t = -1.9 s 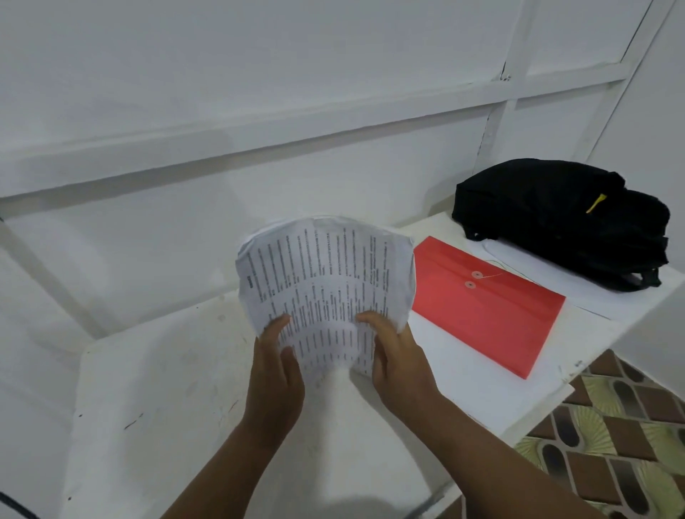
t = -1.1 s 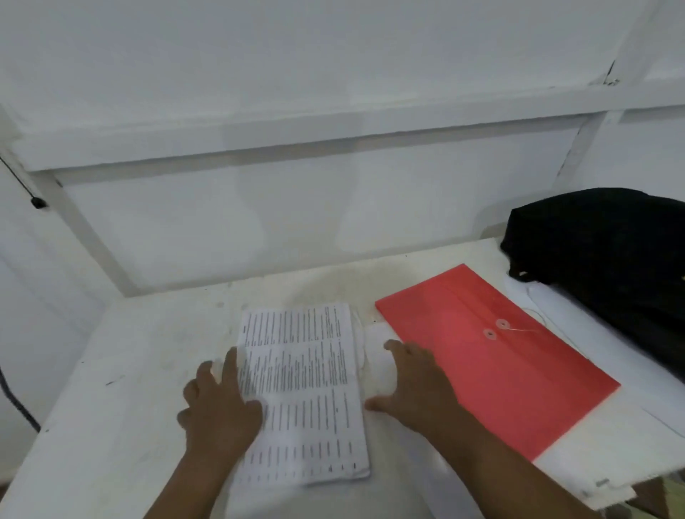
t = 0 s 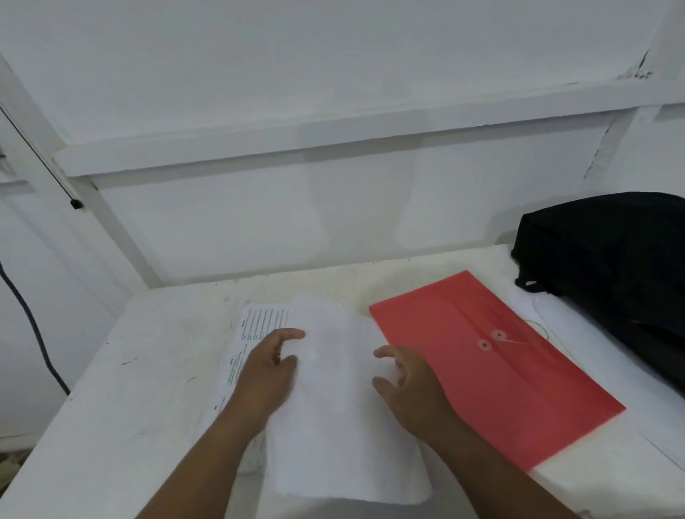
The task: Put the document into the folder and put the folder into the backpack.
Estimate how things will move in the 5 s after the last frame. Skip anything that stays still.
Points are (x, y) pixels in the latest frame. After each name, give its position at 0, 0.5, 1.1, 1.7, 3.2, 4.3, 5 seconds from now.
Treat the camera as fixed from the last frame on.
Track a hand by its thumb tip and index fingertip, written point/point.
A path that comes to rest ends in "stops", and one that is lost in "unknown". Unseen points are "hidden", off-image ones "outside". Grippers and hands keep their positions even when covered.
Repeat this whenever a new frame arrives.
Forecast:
blank white paper sheet: (340, 405) (282, 386) (288, 346) (288, 346) (288, 346) hidden hidden
blank white paper sheet: (615, 369) (615, 369) (615, 369) (615, 369) (524, 369) (288, 396) (268, 350)
black backpack: (612, 273) (612, 273) (612, 273) (612, 273) outside (576, 257) (576, 257)
left hand: (290, 362)/(307, 336) (241, 374)/(240, 338) (361, 364)/(370, 336) (605, 355)/(587, 323) (515, 315)/(509, 288) (234, 392)/(235, 367) (481, 327)/(485, 304)
right hand: (376, 380)/(372, 356) (294, 424)/(310, 402) (437, 397)/(436, 381) (671, 391)/(682, 318) (667, 335)/(667, 307) (315, 412)/(315, 395) (587, 291)/(616, 244)

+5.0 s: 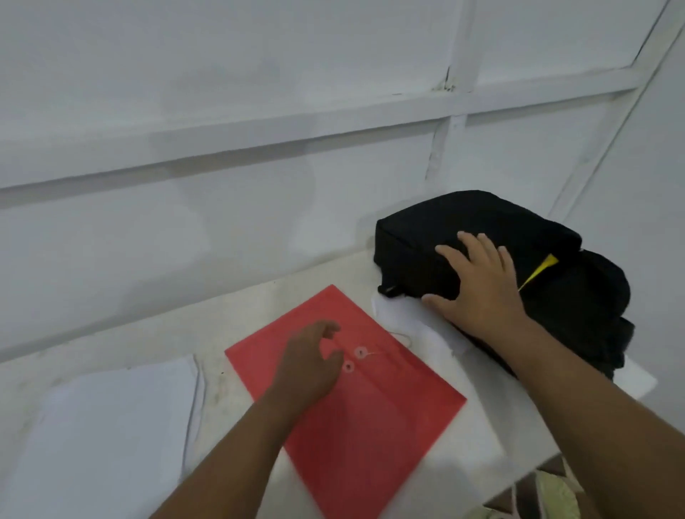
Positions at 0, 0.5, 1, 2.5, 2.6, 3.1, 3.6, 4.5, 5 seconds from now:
stack of printed papers: (112, 449) (112, 449) (112, 449) (112, 449) (112, 449) (79, 507) (79, 498) (110, 490) (53, 370)
blank white paper sheet: (417, 323) (417, 323) (430, 321) (96, 501) (95, 502) hidden hidden hidden hidden
black backpack: (503, 278) (523, 271) (534, 264) (397, 277) stops
left hand: (337, 353)/(340, 328) (389, 311)/(373, 289) (398, 303)/(407, 289) outside outside outside/(15, 515) outside outside/(45, 457) outside
right hand: (424, 298)/(440, 249) (468, 282)/(466, 275) (475, 258)/(471, 260) (148, 484)/(203, 416) (142, 488)/(197, 420) (132, 483)/(144, 410) (127, 488)/(85, 463) (170, 464)/(159, 424) (132, 389)/(75, 380)

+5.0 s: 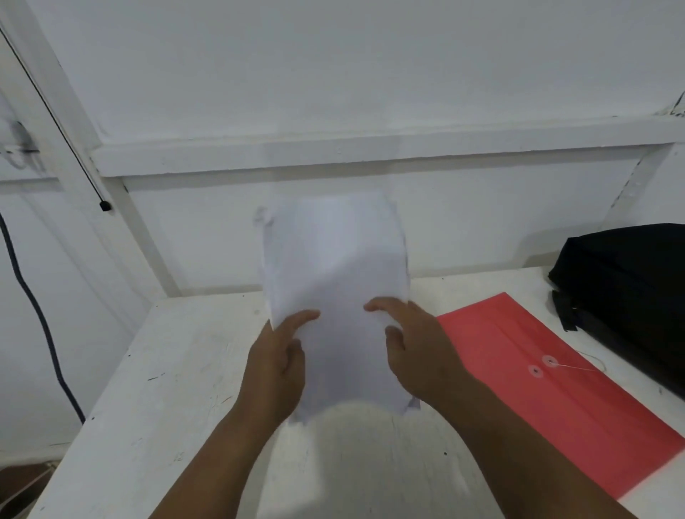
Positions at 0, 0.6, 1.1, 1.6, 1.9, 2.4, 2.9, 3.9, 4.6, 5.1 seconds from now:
stack of printed papers: (337, 300) (369, 314) (568, 334) (648, 327) (621, 307) (607, 285) (625, 313) (524, 358) (494, 372) hidden
red string-tie folder: (546, 394) (546, 394) (529, 445) (442, 385) (432, 385) (439, 394) (432, 377) (457, 364) (458, 377) (455, 404)
left hand: (292, 339)/(317, 315) (323, 367)/(342, 343) (470, 343)/(453, 327) (435, 380)/(427, 361) (490, 408)/(477, 383) (578, 424)/(526, 381) (543, 419)/(525, 399) (541, 383)/(535, 352) (495, 361)/(481, 341) (460, 381)/(456, 391)
right hand: (393, 328)/(363, 309) (414, 365)/(394, 343) (620, 372)/(599, 344) (684, 364)/(670, 330) (646, 343)/(637, 309) (651, 317)/(617, 287) (677, 342)/(636, 311) (538, 358)/(526, 331) (592, 356)/(581, 330) (501, 387)/(490, 349)

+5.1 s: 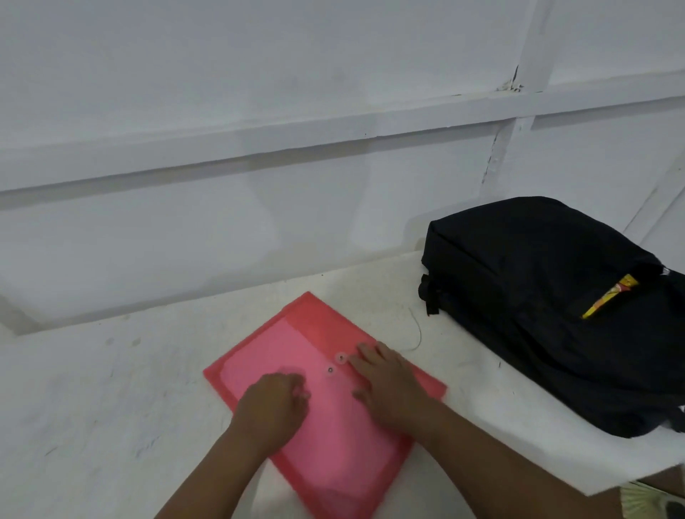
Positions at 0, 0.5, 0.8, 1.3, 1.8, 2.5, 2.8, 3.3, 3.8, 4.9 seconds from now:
red string-tie folder: (326, 405) (341, 426) (341, 423) (337, 419) stops
left hand: (306, 388)/(305, 397) (291, 412)/(287, 374) stops
right hand: (353, 385)/(347, 347) (361, 375)/(350, 377) (360, 382)/(362, 385) (331, 413)/(334, 414) (328, 362)/(325, 362) (355, 360)/(360, 373) (324, 387)/(325, 394) (336, 354)/(341, 357) (308, 345)/(313, 352) (330, 372)/(334, 380)

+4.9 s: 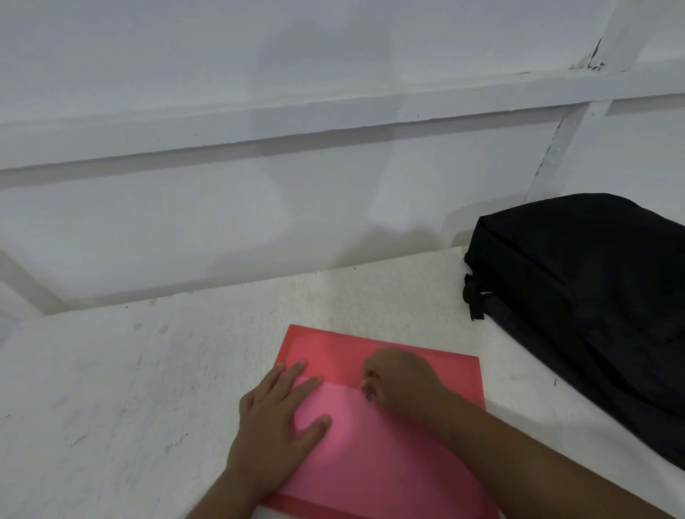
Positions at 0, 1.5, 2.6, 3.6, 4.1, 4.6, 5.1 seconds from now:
red string-tie folder: (377, 426) (360, 431) outside outside outside outside outside
black backpack: (589, 305) (589, 305) outside outside outside outside outside
left hand: (329, 419)/(321, 376) (288, 403)/(285, 348) outside (670, 355)/(672, 302) outside/(676, 333) outside/(674, 325) (663, 314)/(659, 300)
right hand: (368, 379)/(371, 388) (433, 448)/(466, 400) outside outside outside outside outside

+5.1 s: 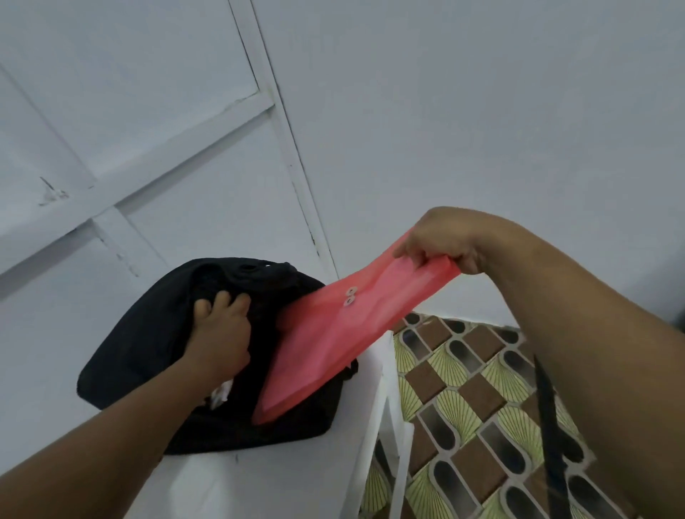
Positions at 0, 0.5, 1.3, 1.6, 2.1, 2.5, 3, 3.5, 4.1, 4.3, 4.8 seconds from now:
red string-tie folder: (342, 321) (315, 306) (308, 356) (295, 350) (276, 351) (287, 356) hidden hidden hidden hidden hidden
black backpack: (209, 353) (207, 350) (197, 355) (199, 352) (218, 349) (222, 351) (228, 357) (234, 354) (239, 341) (244, 333) (269, 327)
left hand: (242, 345)/(239, 333) (215, 374)/(220, 360) (231, 348)/(230, 341) (218, 355)/(218, 348) (228, 366)/(234, 354) (273, 329)/(273, 335) (300, 348)/(308, 355) (267, 275)/(280, 269) (281, 270)/(282, 276) (275, 282)/(277, 283) (227, 347)/(234, 360)
right hand: (422, 260)/(396, 260) (380, 262)/(353, 245) (353, 359)/(331, 333) (336, 354)/(318, 324) (264, 366)/(267, 341) (306, 348)/(314, 323) (361, 374)/(361, 368) (330, 280)/(318, 281) (299, 276)/(290, 267) (281, 292)/(270, 287) (288, 288)/(283, 287)

